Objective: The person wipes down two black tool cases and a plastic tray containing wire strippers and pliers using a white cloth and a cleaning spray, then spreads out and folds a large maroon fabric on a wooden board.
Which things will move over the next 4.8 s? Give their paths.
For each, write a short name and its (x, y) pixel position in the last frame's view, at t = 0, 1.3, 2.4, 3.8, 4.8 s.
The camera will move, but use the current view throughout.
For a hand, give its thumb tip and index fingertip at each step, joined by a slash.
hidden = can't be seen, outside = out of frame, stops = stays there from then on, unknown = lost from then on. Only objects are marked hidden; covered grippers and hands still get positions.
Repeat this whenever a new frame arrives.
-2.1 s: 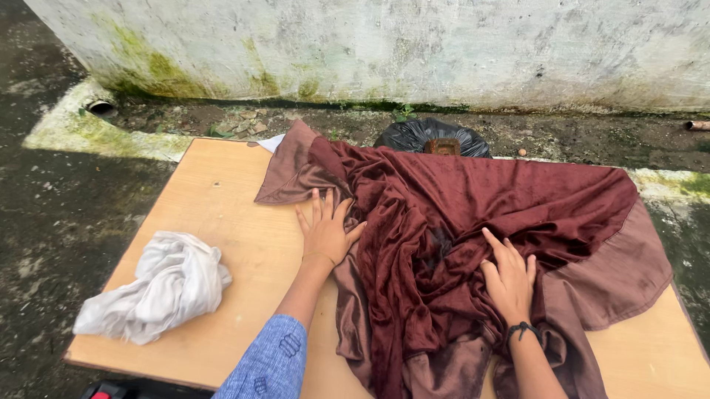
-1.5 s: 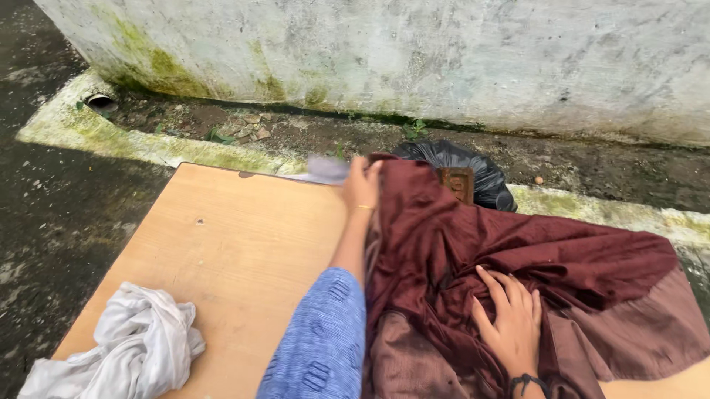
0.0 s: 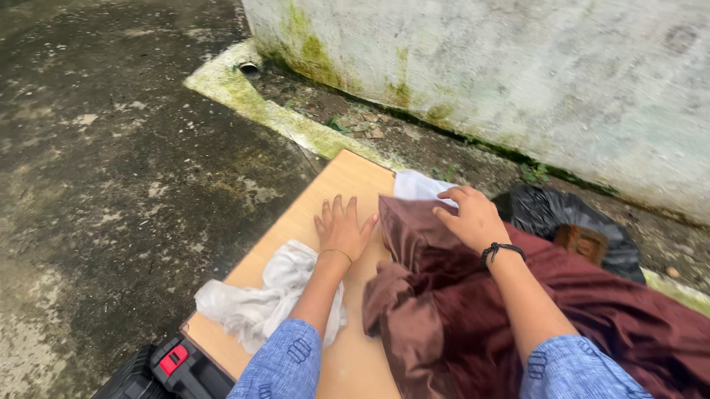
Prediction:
maroon fabric with brown border: (499, 310) (433, 256) (431, 255) (439, 242) (434, 242)
left hand: (379, 220)/(355, 196) (393, 193)/(383, 160) (391, 193)/(376, 164) stops
right hand: (438, 210)/(445, 197) (393, 191)/(392, 200) (394, 181)/(398, 184) (404, 185)/(396, 187) (388, 169)/(393, 175)

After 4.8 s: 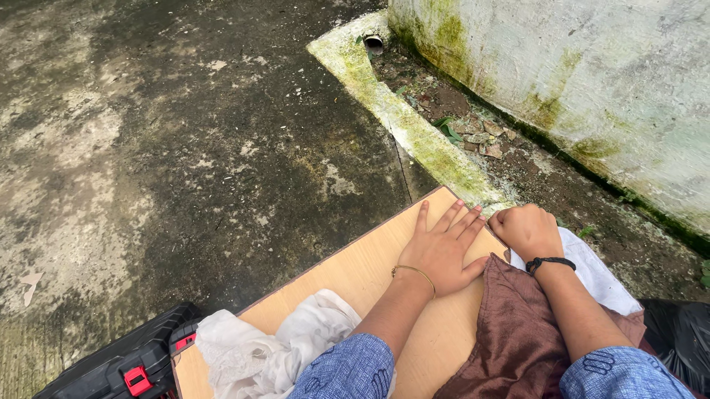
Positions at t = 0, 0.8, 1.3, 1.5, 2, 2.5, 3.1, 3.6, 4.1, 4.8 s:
maroon fabric with brown border: (527, 338) (531, 319) (533, 322) (529, 327) (530, 332) (534, 324) (533, 328) outside outside outside
left hand: (486, 259)/(480, 214) (490, 258)/(482, 215) (490, 259)/(483, 215) (489, 258)/(482, 215) (493, 258)/(481, 210) (494, 258)/(481, 209) (490, 258)/(478, 212) (491, 254)/(480, 209) (488, 250)/(481, 211) outside
right hand: (494, 217)/(498, 225) (509, 253)/(495, 250) (505, 253)/(492, 251) (506, 252)/(490, 248) (514, 251)/(499, 247) (502, 251)/(489, 250) (525, 215)/(516, 216) (519, 303)/(522, 289) outside outside

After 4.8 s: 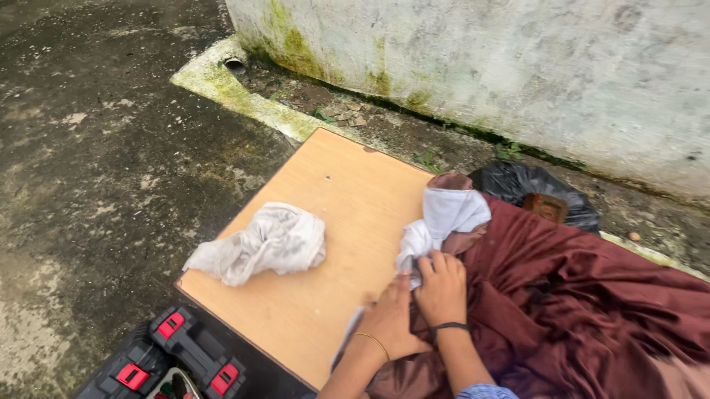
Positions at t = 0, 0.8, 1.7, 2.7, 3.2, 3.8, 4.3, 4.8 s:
maroon fabric with brown border: (544, 310) (541, 331) (603, 352) (606, 339) (633, 349) (642, 343) (649, 316) (631, 295)
left hand: (426, 341)/(399, 272) (407, 350)/(419, 338) (537, 397)/(507, 296) (557, 398)/(538, 307) (596, 355)/(673, 319) (638, 309)/(660, 281) (654, 274)/(661, 244) (671, 259)/(663, 228)
right hand: (415, 272)/(421, 259) (586, 381)/(590, 368) outside/(632, 388) (604, 251)/(609, 254) (639, 390)/(637, 367) (687, 323)/outside (674, 279)/(669, 285) (625, 275)/(616, 287)

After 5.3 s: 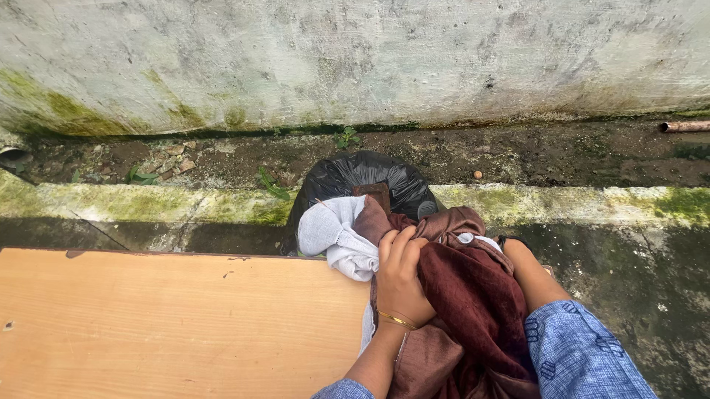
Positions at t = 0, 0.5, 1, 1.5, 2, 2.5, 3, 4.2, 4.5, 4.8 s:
maroon fabric with brown border: (453, 297) (456, 298) (460, 300) (469, 294) (460, 338) (455, 377) outside outside outside outside
left hand: (440, 272)/(424, 240) (443, 271)/(422, 239) (445, 276)/(424, 242) (449, 280)/(431, 243) (431, 291)/(434, 265) (417, 359)/(413, 318) outside (364, 395)/(347, 352) (362, 382)/(349, 337) outside/(335, 393)
right hand: (472, 257)/(471, 264) (478, 262)/(474, 265) (477, 259)/(471, 263) (484, 229)/(479, 218) (445, 315)/(446, 285) outside/(517, 387) (392, 356)/(417, 306) outside outside outside

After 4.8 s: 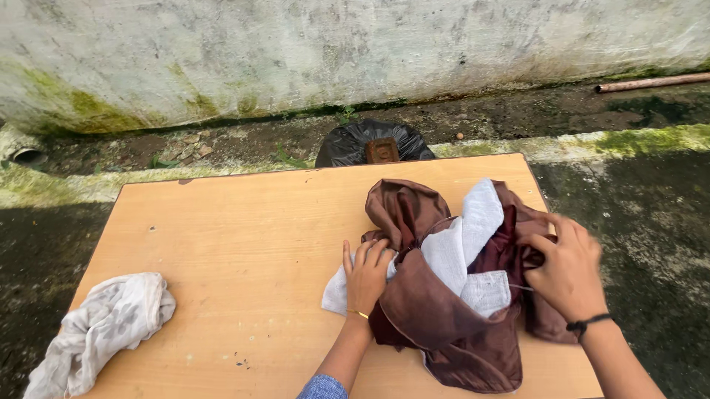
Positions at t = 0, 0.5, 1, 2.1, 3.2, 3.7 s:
maroon fabric with brown border: (455, 277) (440, 296) (449, 301) (352, 378) outside outside
left hand: (387, 259)/(389, 251) (409, 318)/(381, 274) (443, 345)/(409, 289) outside/(284, 397) outside outside
right hand: (533, 269)/(524, 243) (448, 274)/(436, 234) (444, 277)/(430, 247) (360, 321)/(356, 292) (270, 348)/(248, 301) outside

